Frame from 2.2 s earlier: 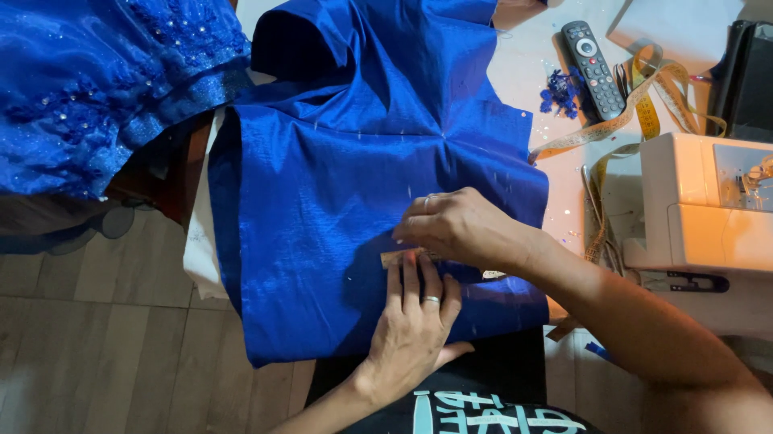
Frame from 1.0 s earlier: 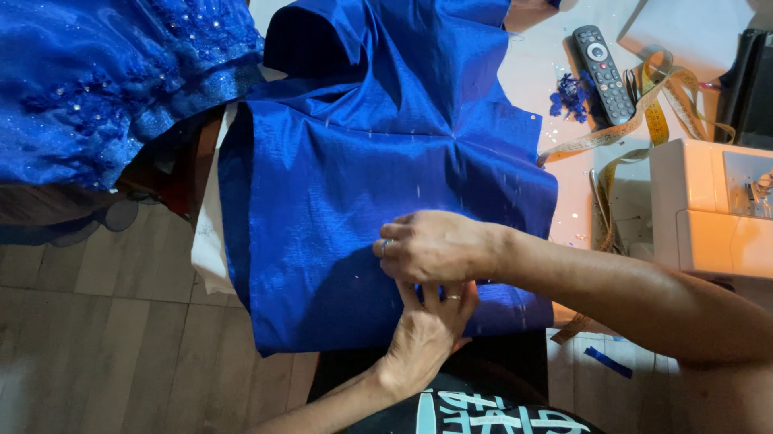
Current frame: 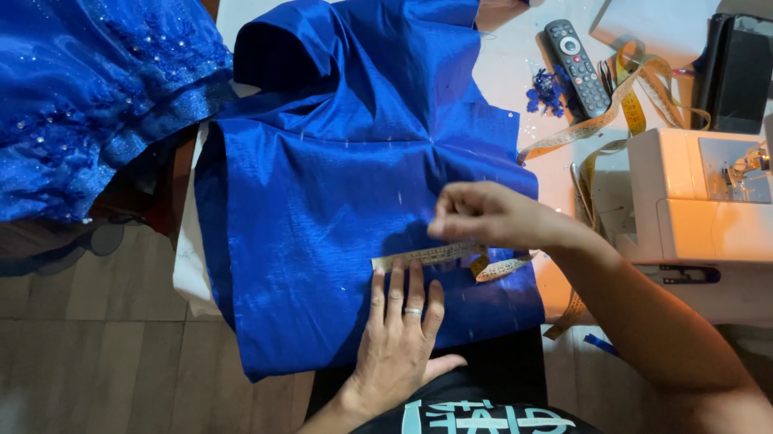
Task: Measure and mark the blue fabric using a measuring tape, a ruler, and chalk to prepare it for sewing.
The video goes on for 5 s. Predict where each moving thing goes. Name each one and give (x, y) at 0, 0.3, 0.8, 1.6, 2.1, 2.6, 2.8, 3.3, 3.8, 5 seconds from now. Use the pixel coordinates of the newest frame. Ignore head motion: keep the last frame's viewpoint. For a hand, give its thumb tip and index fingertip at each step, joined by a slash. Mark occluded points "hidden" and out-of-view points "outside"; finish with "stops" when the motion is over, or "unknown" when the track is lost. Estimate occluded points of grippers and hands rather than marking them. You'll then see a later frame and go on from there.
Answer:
white tailor's chalk: (432, 229) hidden hidden (395, 220) (389, 220) (387, 224) (390, 222) (360, 216) (359, 238) hidden
left hand: (467, 367)/(436, 282) (470, 364)/(432, 273) (469, 349)/(430, 253) (466, 346)/(429, 251) (468, 341)/(428, 249) (468, 338)/(424, 248) (467, 339)/(427, 247) (468, 341)/(427, 249) (468, 337)/(429, 247) (470, 335)/(433, 242)
right hand: (433, 231)/(440, 230) (448, 241)/(454, 228) (444, 216)/(449, 207) (419, 196)/(400, 199) (387, 224)/(389, 217) (383, 227)/(374, 218) (396, 233)/(384, 220) (359, 217)/(359, 214) (362, 230)/(370, 232) (357, 225)/(366, 226)

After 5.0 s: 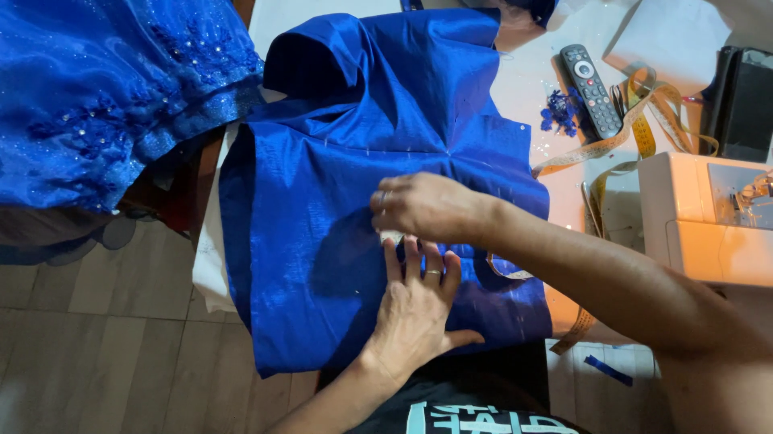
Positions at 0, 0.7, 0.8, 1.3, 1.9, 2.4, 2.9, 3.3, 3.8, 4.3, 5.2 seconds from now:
blue satin fabric piece: (377, 175) (377, 175) (377, 175) (396, 191) (403, 211) (394, 208) (388, 195) stops
yellow measuring tape: (595, 149) (613, 144) (614, 141) (618, 148) (614, 153) (602, 162) (604, 163) (597, 164) stops
left hand: (483, 343)/(451, 249) (295, 229)/(253, 202) (287, 234)/(245, 209) (302, 234)/(258, 271) (298, 281)/(292, 294) (306, 273)/(263, 252) (441, 300)/(427, 228) (438, 335)/(416, 310) (407, 262)/(408, 243) (461, 307)/(443, 281) (481, 317)/(442, 265)
right hand: (380, 228)/(388, 229) (509, 171)/(513, 198) (518, 180)/(507, 194) (490, 257)/(529, 234) (546, 278)/(580, 289) (503, 288)/(496, 257) (473, 254)/(480, 248) (455, 232)/(452, 227) (455, 238)/(449, 234) (468, 235)/(466, 230) (460, 232)/(471, 217)

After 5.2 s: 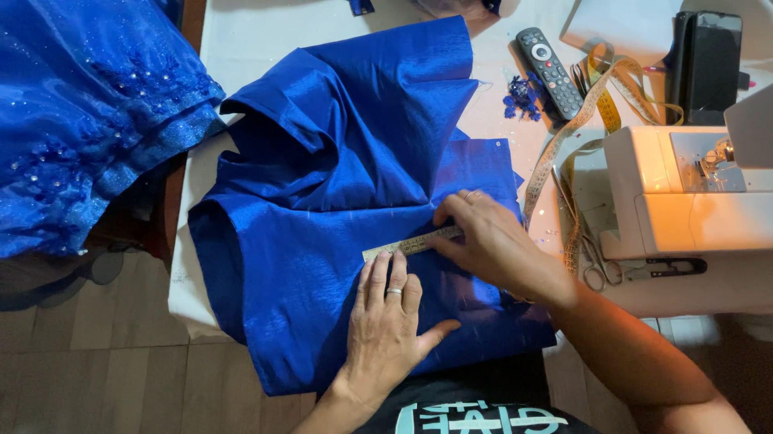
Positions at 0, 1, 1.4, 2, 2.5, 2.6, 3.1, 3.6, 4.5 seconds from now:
yellow measuring tape: (547, 158) (529, 161) (526, 158) (529, 159) (535, 157) (533, 157) (547, 143) (560, 153) (559, 158)
white tailor's chalk: hidden (353, 257) hidden hidden hidden hidden (430, 166) (479, 241) (460, 227)
left hand: (458, 323)/(413, 276) (465, 313)/(419, 263) (465, 314)/(421, 267) (465, 314)/(424, 262) (467, 312)/(426, 266) (468, 314)/(425, 261) (472, 330)/(422, 269) (472, 333)/(422, 253) (471, 327)/(423, 245)
right hand: (428, 241)/(438, 224) (351, 258)/(345, 250) (340, 253)/(349, 252) (352, 268)/(364, 263) (354, 273)/(369, 268) (350, 266)/(365, 260) (436, 179)/(421, 158) (479, 248)/(477, 245) (459, 230)/(458, 223)

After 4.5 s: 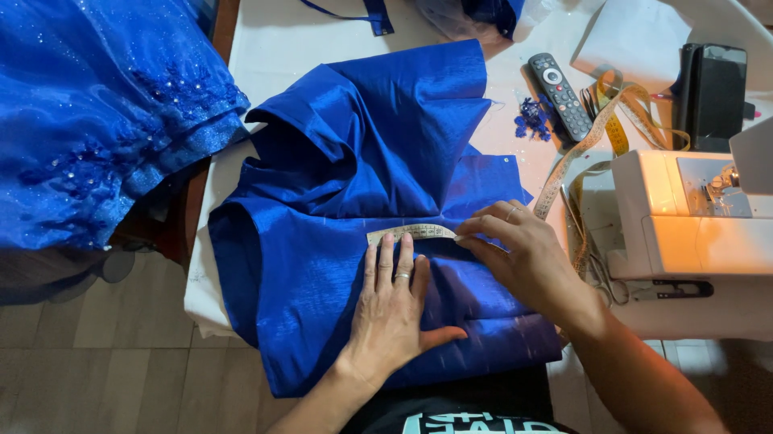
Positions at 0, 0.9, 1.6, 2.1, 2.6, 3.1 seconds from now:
yellow measuring tape: (558, 175) (537, 175) (542, 172) (573, 152) (532, 232) (525, 214)
white tailor's chalk: (460, 237) hidden hidden (446, 122) (749, 23) outside
left hand: (468, 337)/(424, 254) (469, 329)/(416, 250) (470, 326)/(423, 248) (476, 314)/(425, 250) (409, 280)/(391, 259) (404, 233)/(388, 232)
right hand: (460, 241)/(458, 233) (354, 244)/(358, 239) (355, 247)/(367, 243) (448, 136)/(438, 108) (768, 23)/(751, 19) outside

